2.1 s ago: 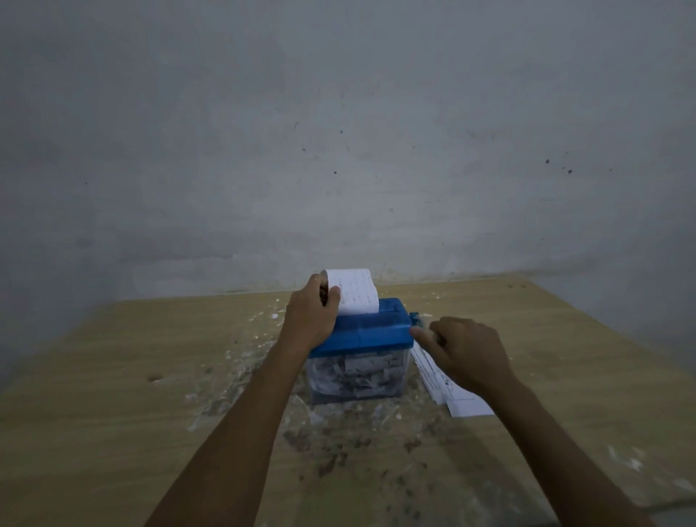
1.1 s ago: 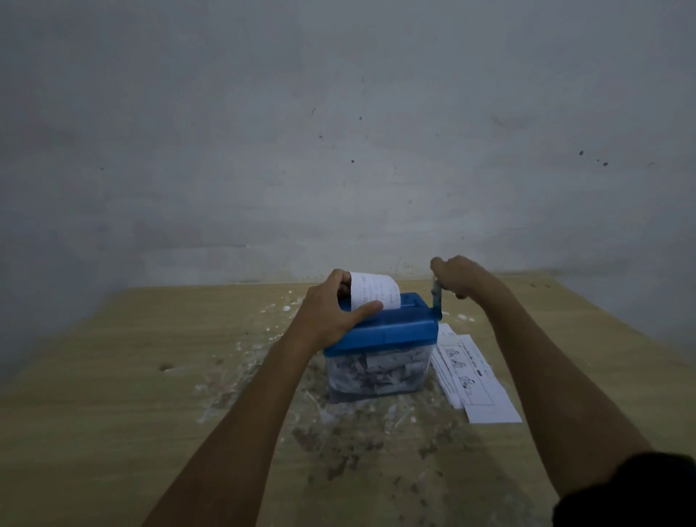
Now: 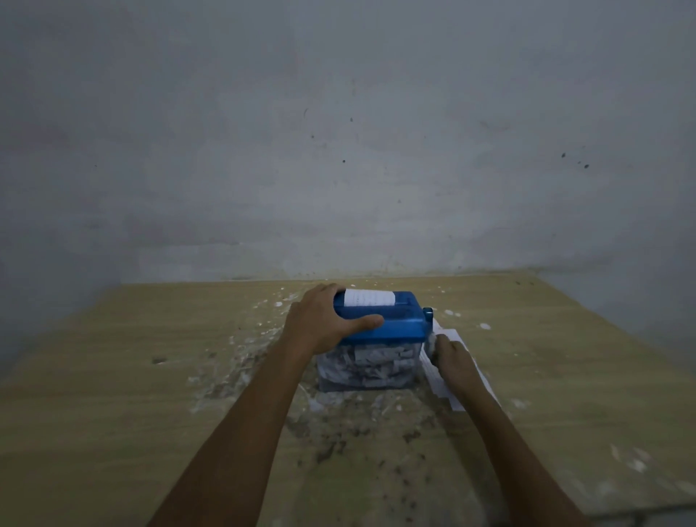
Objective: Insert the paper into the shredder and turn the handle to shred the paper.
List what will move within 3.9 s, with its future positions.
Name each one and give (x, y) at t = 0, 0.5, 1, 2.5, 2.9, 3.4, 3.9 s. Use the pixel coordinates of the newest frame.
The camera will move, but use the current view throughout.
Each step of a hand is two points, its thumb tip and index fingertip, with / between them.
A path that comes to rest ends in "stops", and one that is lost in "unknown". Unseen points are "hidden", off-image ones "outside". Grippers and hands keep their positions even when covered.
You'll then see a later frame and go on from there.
shredder crank handle: (431, 340) (440, 318) (439, 294) (444, 305) (431, 289) (438, 332) (448, 317)
left hand: (380, 318)/(347, 288) (380, 316)/(349, 296) (384, 323)/(354, 290) (384, 321)/(360, 287) stops
right hand: (438, 345)/(433, 353) (452, 309)/(450, 332) (456, 264)/(437, 286) (460, 286)/(448, 313) (436, 269)/(427, 289) (439, 342)/(438, 350) (461, 305)/(458, 333)

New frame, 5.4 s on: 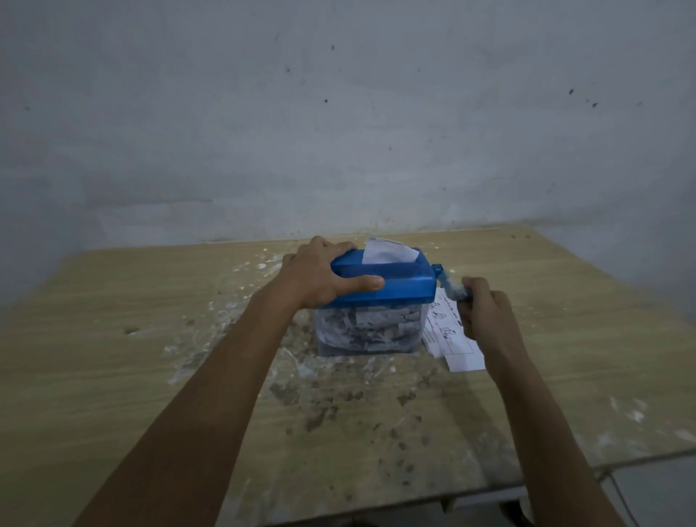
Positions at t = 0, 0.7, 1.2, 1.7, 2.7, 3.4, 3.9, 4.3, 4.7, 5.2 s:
shredder crank handle: (449, 288) (438, 271) (449, 291) (438, 241) (446, 304) (419, 299) stops
paper strip with cartoon drawings: (454, 331) (454, 331) (454, 331) (454, 331) (454, 331) (458, 331) (481, 319) (489, 262) (386, 189) (346, 181)
left hand: (381, 278)/(356, 244) (380, 278)/(355, 243) (383, 276)/(356, 243) (383, 277)/(359, 242) (388, 282)/(363, 247) (363, 297)/(342, 243) (357, 298)/(330, 241) (345, 256)/(338, 249) (360, 214)/(361, 225) (319, 181)/(323, 196)
right hand: (467, 277)/(461, 301) (427, 255)/(425, 265) (460, 288)/(456, 314) (450, 208)/(437, 234) (459, 301)/(466, 329) (446, 332)/(482, 326) (478, 325)/(493, 319) (493, 252)/(485, 250) (410, 213)/(403, 210) (363, 195)/(357, 194)

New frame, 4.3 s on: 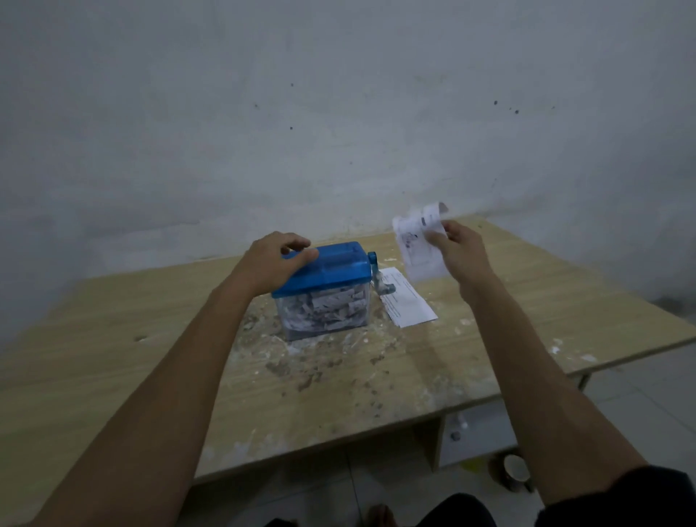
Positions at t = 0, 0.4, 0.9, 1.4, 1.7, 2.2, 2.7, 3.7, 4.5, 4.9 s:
shredder crank handle: (380, 281) (380, 281) (380, 281) (380, 281) (380, 281) (380, 281) (379, 282) (377, 256) (375, 239) (384, 270)
paper strip with cartoon drawings: (421, 241) (335, 194) (307, 192) (310, 199) (311, 201) (315, 209) (313, 225) (322, 241) (330, 239) (330, 239)
left hand: (315, 250)/(310, 247) (321, 216)/(324, 224) (289, 195)/(293, 206) (291, 213)/(295, 222) (296, 217)/(298, 225) (308, 233)/(305, 236) (305, 238)/(301, 246) (322, 249)/(309, 244) (334, 263)/(315, 246) (335, 264)/(319, 246)
right hand: (428, 235)/(423, 235) (358, 211)/(353, 210) (325, 202)/(320, 202) (329, 220)/(335, 228) (332, 222)/(330, 227) (332, 218)/(334, 232) (381, 255)/(380, 272) (376, 241)/(403, 269) (373, 210)/(376, 232) (371, 268)/(371, 276)

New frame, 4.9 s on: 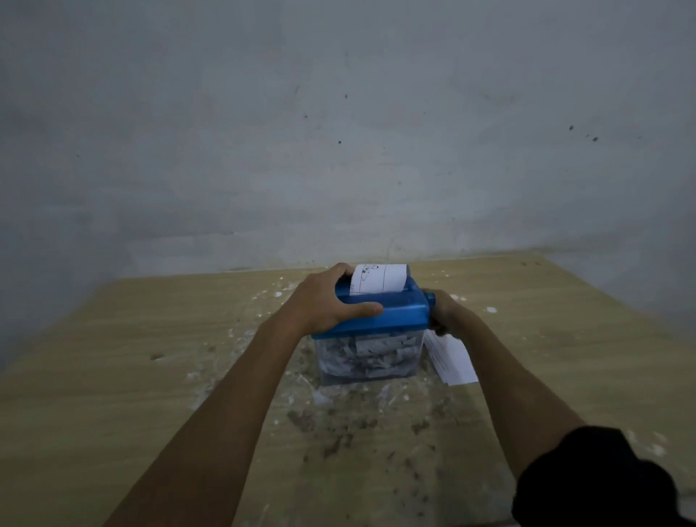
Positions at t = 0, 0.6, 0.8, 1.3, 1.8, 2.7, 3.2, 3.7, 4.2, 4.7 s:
shredder crank handle: (432, 310) (441, 326) (444, 315) (442, 286) (434, 287) (449, 317) (448, 277) (440, 301) (444, 329) (452, 302)
right hand: (417, 306)/(416, 316) (455, 330)/(447, 349) (460, 310)/(461, 340) (463, 258)/(449, 283) (436, 261)/(432, 281) (458, 322)/(458, 337) (462, 248)/(447, 276) (434, 274)/(431, 288) (451, 342)/(453, 351) (472, 284)/(463, 306)

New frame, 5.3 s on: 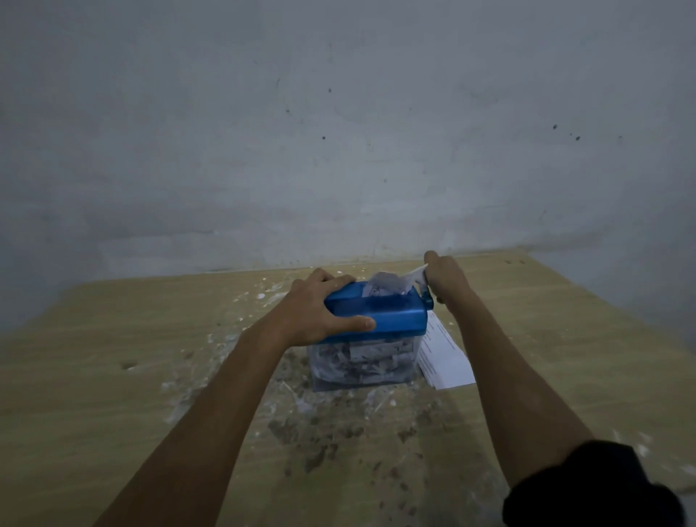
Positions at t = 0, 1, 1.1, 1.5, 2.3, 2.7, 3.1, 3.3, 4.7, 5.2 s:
shredder crank handle: (425, 288) (441, 311) (441, 308) (429, 280) (435, 331) (441, 309) (428, 279) (431, 302) (411, 323) (411, 323)
left hand: (373, 320)/(353, 277) (376, 317)/(355, 275) (375, 318)/(354, 276) (375, 320)/(355, 276) (378, 316)/(354, 275) (380, 320)/(354, 276) (375, 319)/(357, 275) (377, 318)/(356, 274) (343, 332)/(325, 277) (342, 334)/(321, 278)
right hand: (431, 257)/(426, 276) (456, 307)/(456, 331) (457, 294)/(458, 318) (438, 246)/(424, 271) (447, 331)/(437, 355) (457, 296)/(451, 323) (437, 245)/(424, 273) (419, 289)/(421, 302) (471, 361)/(483, 357) (444, 365)/(481, 355)

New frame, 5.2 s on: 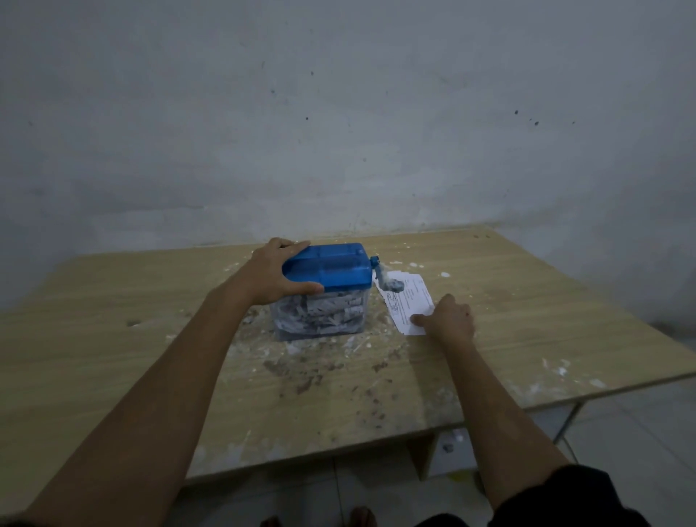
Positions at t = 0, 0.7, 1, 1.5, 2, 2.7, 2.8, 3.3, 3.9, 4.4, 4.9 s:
shredder crank handle: (385, 279) (385, 279) (385, 279) (385, 279) (385, 279) (385, 279) (385, 279) (385, 279) (380, 268) (387, 260) (385, 254)
paper strip with printed text: (410, 303) (426, 308) (419, 314) (410, 279) (342, 219) (307, 175) (309, 176) (314, 194) (312, 197) (321, 200) (319, 201)
left hand: (325, 283)/(306, 241) (313, 286)/(296, 249) (316, 288)/(298, 252) (386, 225)/(373, 238) (335, 208)/(334, 232) (297, 208)/(305, 213) (300, 209)/(308, 217) (307, 227)/(309, 235) (305, 235)/(301, 248) (311, 237)/(308, 245) (314, 237)/(312, 240)
right hand: (413, 316)/(444, 308) (420, 314)/(426, 322) (440, 322)/(441, 323) (448, 250)/(453, 253) (374, 191)/(385, 188) (331, 151)/(331, 169) (333, 150)/(331, 169) (335, 178)/(333, 190) (379, 272)/(385, 271) (383, 234)/(395, 254) (377, 214)/(399, 250)

